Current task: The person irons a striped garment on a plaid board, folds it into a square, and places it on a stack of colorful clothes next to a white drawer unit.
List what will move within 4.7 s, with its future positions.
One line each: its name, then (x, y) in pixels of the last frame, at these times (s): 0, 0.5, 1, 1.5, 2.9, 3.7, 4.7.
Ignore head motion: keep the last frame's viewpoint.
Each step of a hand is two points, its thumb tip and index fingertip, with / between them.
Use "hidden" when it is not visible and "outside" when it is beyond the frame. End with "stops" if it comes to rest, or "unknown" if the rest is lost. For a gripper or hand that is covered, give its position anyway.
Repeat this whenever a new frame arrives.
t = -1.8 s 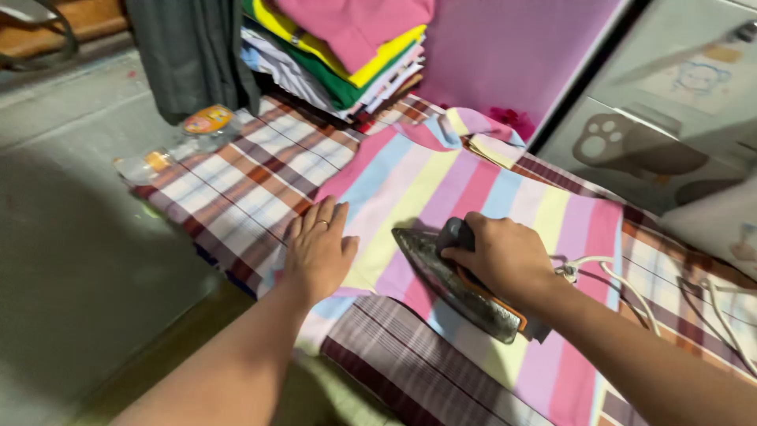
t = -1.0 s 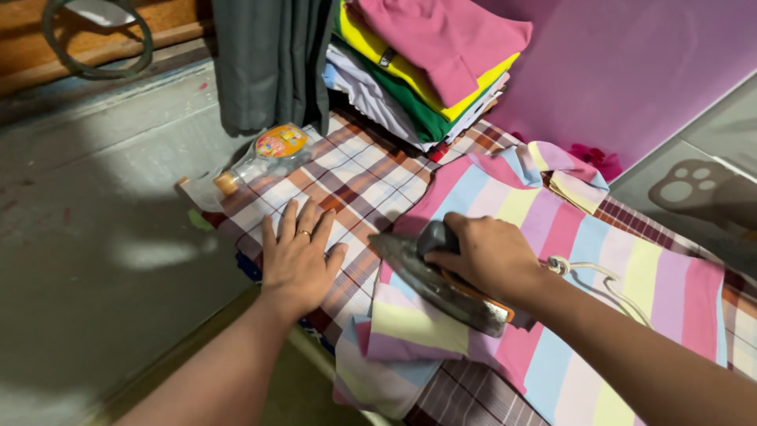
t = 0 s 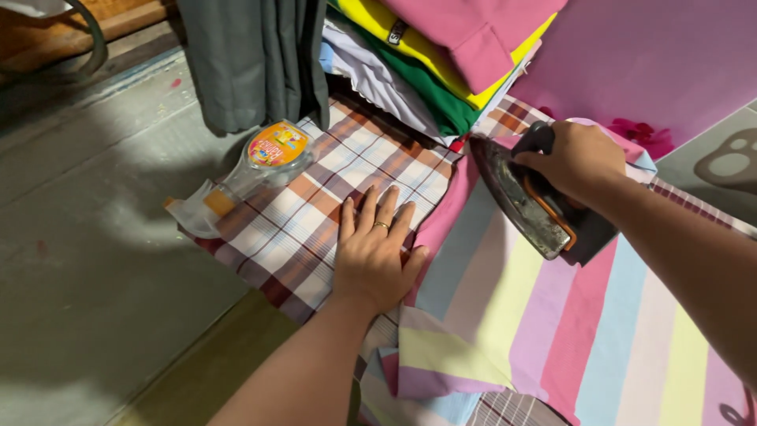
dark clothes iron with orange trim: (542, 199) (602, 300) (647, 272) (692, 418) outside stops
pastel striped long-sleeve shirt: (556, 296) (556, 296) (556, 296) (556, 296) (582, 314) (581, 272) (577, 295)
left hand: (425, 249)/(408, 205) (421, 252)/(404, 206) (420, 249)/(405, 202) (415, 252)/(404, 212) (403, 312)/(394, 309) (463, 161)/(451, 158) (378, 247)/(370, 242)
right hand: (517, 163)/(550, 149) (585, 251)/(623, 248) (626, 222)/(672, 212) (691, 384)/(724, 376) outside (745, 384)/(718, 342) outside

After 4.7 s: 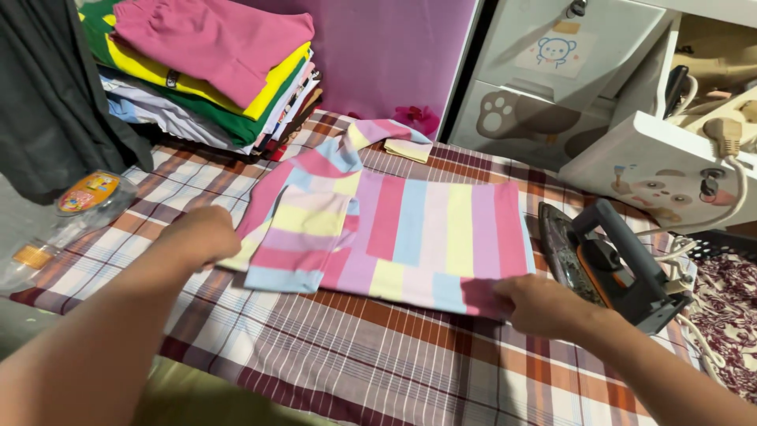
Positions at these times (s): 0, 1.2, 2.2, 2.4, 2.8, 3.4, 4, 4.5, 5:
dark clothes iron with orange trim: (606, 270) (606, 270) (472, 309) (505, 301) (410, 270) (284, 275) stops
left hand: (219, 250)/(218, 249) (335, 201)/(330, 184) (284, 295)/(263, 255) (281, 296)/(262, 255) (216, 279)/(189, 247) (168, 274)/(145, 247) (170, 273)/(148, 246) stops
right hand: (515, 310)/(506, 312) (522, 279)/(526, 265) (458, 295)/(483, 266) (485, 278)/(511, 236) (392, 253)/(420, 224) (267, 264)/(292, 234) (264, 277)/(282, 241) (268, 281)/(291, 247) (268, 277)/(294, 245)

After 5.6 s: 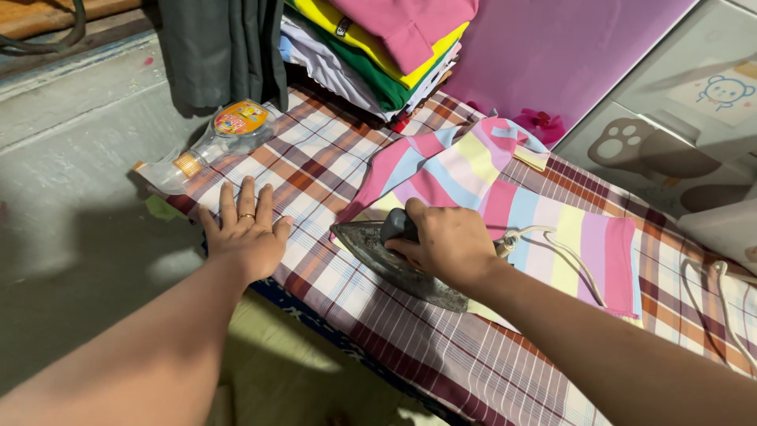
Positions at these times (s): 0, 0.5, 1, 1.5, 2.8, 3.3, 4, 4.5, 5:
dark clothes iron with orange trim: (405, 257) (466, 288) (509, 310) (607, 342) (696, 326) (728, 254) (719, 257) stops
pastel striped long-sleeve shirt: (497, 211) (497, 211) (497, 211) (497, 211) (497, 211) (497, 211) (497, 211) (502, 254) (506, 254)
left hand: (285, 218)/(267, 186) (285, 216)/(266, 182) (379, 252)/(360, 207) (393, 255)/(378, 213) (450, 258)/(399, 239) (451, 273)/(402, 244) (443, 286)/(400, 240) (428, 277)/(406, 241) (363, 234)/(368, 208)
right hand: (390, 247)/(421, 224) (451, 272)/(483, 248) (490, 290)/(518, 268) (581, 313)/(615, 300) (681, 276)/(705, 284) (733, 268)/outside (726, 287)/outside (582, 283)/(584, 282) (518, 222)/(519, 220)

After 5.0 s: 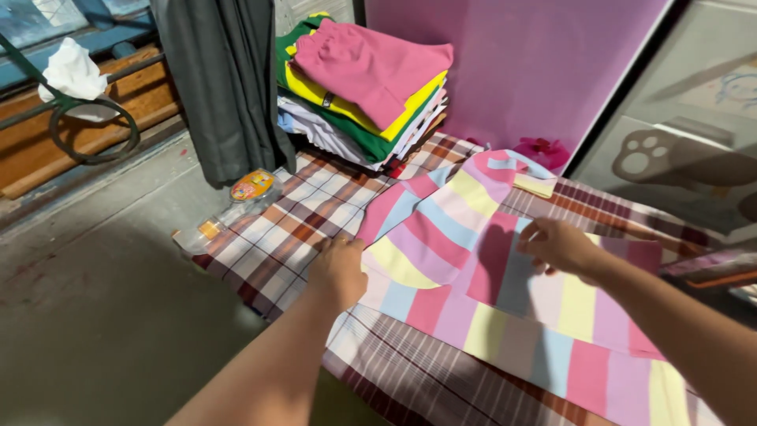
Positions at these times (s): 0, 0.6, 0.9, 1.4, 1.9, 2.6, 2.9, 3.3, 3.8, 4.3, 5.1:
pastel striped long-sleeve shirt: (503, 284) (496, 275) (504, 277) (490, 282) (491, 285) (491, 290) (487, 282) (490, 284) stops
left hand: (355, 273)/(360, 248) (356, 276)/(360, 250) (356, 274)/(361, 249) (351, 268)/(359, 252) (344, 263)/(353, 262) (394, 271)/(389, 253) (444, 303)/(420, 259) (409, 297)/(383, 259) (458, 314)/(436, 266) (452, 318)/(427, 271) (441, 271)/(417, 224)
right hand: (521, 249)/(525, 245) (485, 186)/(459, 172) (506, 185)/(508, 180) (587, 297)/(592, 287) (637, 339)/(612, 319) (567, 344)/(572, 313) (521, 340)/(531, 284) (585, 370)/(598, 308) (617, 379)/(608, 354) (580, 373)/(584, 325) (573, 330)/(577, 275)

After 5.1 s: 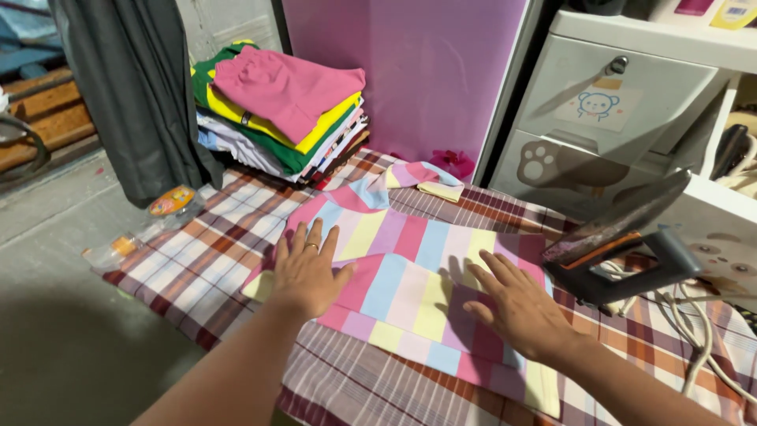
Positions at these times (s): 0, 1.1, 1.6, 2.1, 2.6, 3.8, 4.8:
pastel striped long-sleeve shirt: (408, 278) (412, 279) (391, 280) (402, 292) (398, 291) (401, 297) (403, 286)
left hand: (354, 265)/(332, 224) (346, 198)/(350, 196) (305, 219)/(315, 216) (378, 220)/(366, 212) (313, 278)/(309, 267) (383, 282)/(398, 252) (310, 216)/(301, 194)
right hand: (468, 308)/(472, 260) (481, 231)/(475, 227) (501, 286)/(487, 275) (474, 298)/(491, 289) (469, 295)/(473, 260) (469, 297)/(474, 258) (488, 272)/(490, 240)

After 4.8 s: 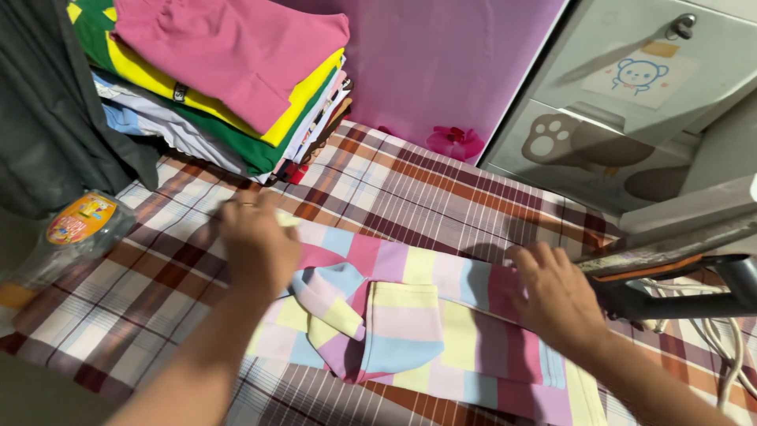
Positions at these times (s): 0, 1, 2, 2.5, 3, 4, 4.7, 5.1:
dark clothes iron with orange trim: (680, 275) (671, 261) (499, 285) (518, 288) (369, 248) (468, 277) (636, 330) (627, 189)
left hand: (287, 231)/(273, 203) (414, 299)/(391, 254) (315, 269)/(294, 230) (308, 260)/(291, 224) (242, 268)/(217, 236) (303, 249)/(282, 217) (325, 256)/(307, 231) (325, 258)/(306, 233)
right hand: (512, 294)/(512, 252) (665, 293)/(686, 282) (470, 267)/(503, 253) (498, 268)/(528, 242) (350, 235)/(386, 213) (442, 250)/(481, 246) (620, 282)/(660, 285) (653, 190)/(656, 173)

